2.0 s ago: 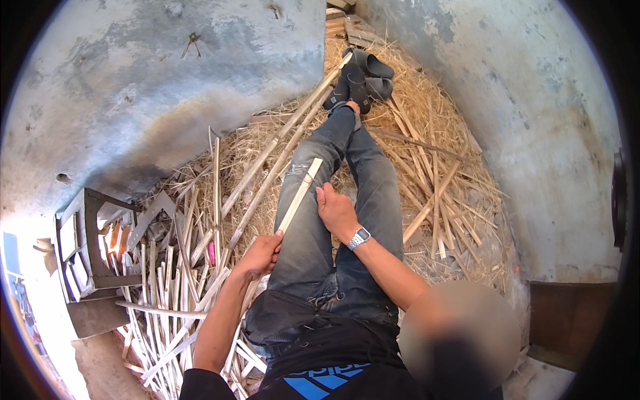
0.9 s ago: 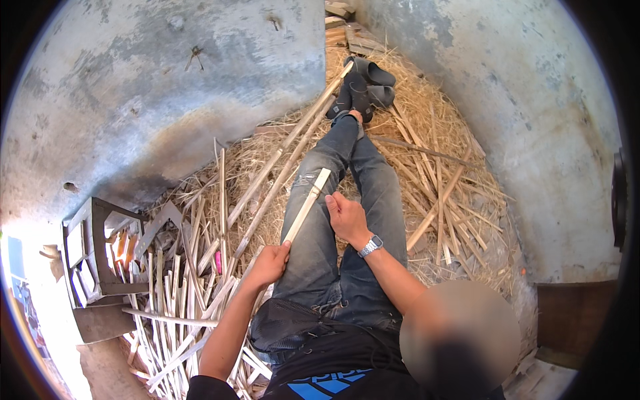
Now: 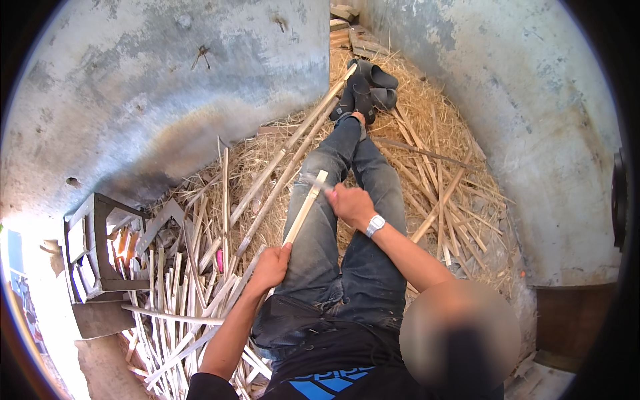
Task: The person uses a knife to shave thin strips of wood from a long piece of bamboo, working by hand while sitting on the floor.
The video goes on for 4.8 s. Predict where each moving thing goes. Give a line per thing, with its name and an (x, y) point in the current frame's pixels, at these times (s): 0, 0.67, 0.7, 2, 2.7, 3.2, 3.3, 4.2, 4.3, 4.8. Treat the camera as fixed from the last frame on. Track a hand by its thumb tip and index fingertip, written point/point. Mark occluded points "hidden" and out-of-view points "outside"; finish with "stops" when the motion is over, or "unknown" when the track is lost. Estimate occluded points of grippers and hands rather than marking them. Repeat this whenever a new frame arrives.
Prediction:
knife with pink handle: (324, 187) (324, 208) (324, 208) (343, 197) (361, 191) (357, 194) (354, 206) (345, 196) (345, 194) (340, 189)
flat pale bamboo strip: (297, 223) (295, 236) (295, 236) (291, 245) (311, 243) (309, 244) (307, 241) stops
left hand: (291, 244)/(284, 265) (282, 254)/(273, 275) (282, 254)/(273, 275) (275, 268)/(265, 288) (297, 261)/(283, 279) (295, 261)/(284, 286) (296, 263)/(283, 285) (292, 263)/(278, 278) stops
right hand: (336, 186)/(348, 192) (318, 210)/(334, 218) (318, 208)/(335, 216) (341, 201)/(350, 210) (346, 202)/(345, 207) (343, 207)/(339, 205) (345, 205)/(342, 207) (352, 200)/(352, 217) (365, 196)/(360, 210) (348, 195)/(347, 208)

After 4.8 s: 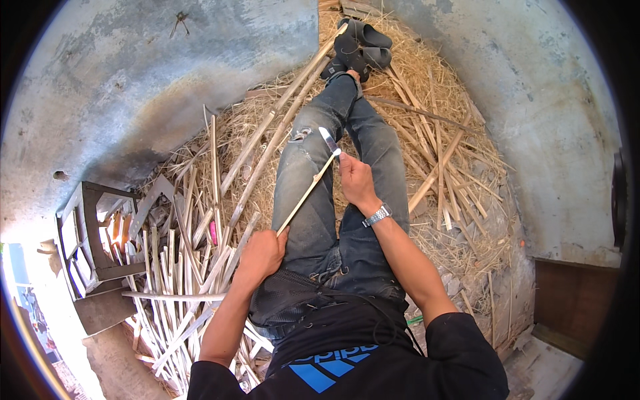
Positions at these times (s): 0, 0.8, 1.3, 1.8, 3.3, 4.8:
knife with pink handle: (333, 148) (331, 149) (324, 178) (355, 144) (394, 147) (312, 184)
flat pale bamboo strip: (296, 209) (296, 207) (297, 205) (300, 206) (317, 183) (339, 124)
left hand: (287, 229)/(272, 247) (289, 227)/(275, 244) (291, 224)/(275, 243) (293, 224)/(277, 242) (242, 240)/(241, 251) (297, 198)/(287, 187)
right hand: (342, 154)/(342, 168) (340, 151)/(344, 169) (330, 171)/(336, 194) (335, 155)/(348, 162) (395, 147)/(386, 145) (321, 191)/(314, 176)

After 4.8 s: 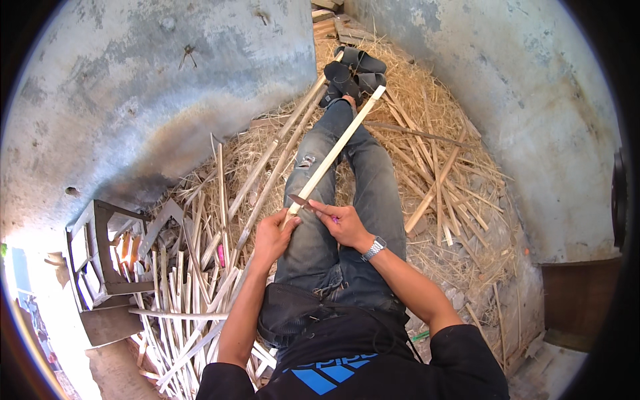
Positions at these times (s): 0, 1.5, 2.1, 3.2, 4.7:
knife with pink handle: (312, 207) (448, 164) (413, 209) (404, 162) (407, 167)
flat pale bamboo strip: (335, 151) (439, 144) (440, 161) stops
long pale bamboo slat: (184, 316) (184, 316) (184, 316) (184, 316) (191, 295)
left hand: (298, 221)/(290, 211) (237, 271)/(222, 266) (236, 276)/(230, 266) (226, 314)/(211, 315) (232, 286)/(228, 289)
right hand: (320, 214)/(313, 200) (445, 171)/(443, 174) (417, 192)/(418, 197) (390, 165)/(389, 164) (392, 168)/(392, 167)

